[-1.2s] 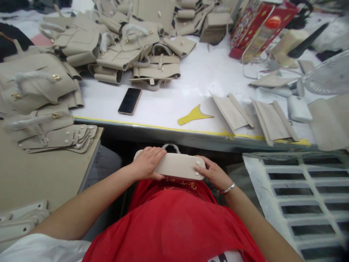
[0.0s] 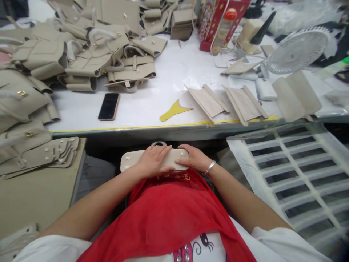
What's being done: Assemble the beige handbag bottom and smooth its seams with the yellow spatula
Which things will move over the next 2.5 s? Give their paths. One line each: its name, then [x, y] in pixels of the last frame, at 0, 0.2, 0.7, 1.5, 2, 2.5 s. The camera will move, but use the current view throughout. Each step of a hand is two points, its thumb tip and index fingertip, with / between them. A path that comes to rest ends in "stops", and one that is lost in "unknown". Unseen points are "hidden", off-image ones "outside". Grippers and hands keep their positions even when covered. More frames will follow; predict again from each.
left hand: [173, 167]/[171, 147] [169, 174]/[169, 148] [164, 172]/[159, 148] [149, 169]/[146, 148] [144, 157]/[146, 149] [139, 162]/[140, 151]
right hand: [177, 161]/[178, 149] [177, 164]/[176, 147] [175, 171]/[173, 149] [165, 164]/[163, 148] [152, 158]/[160, 152] [159, 160]/[166, 152]

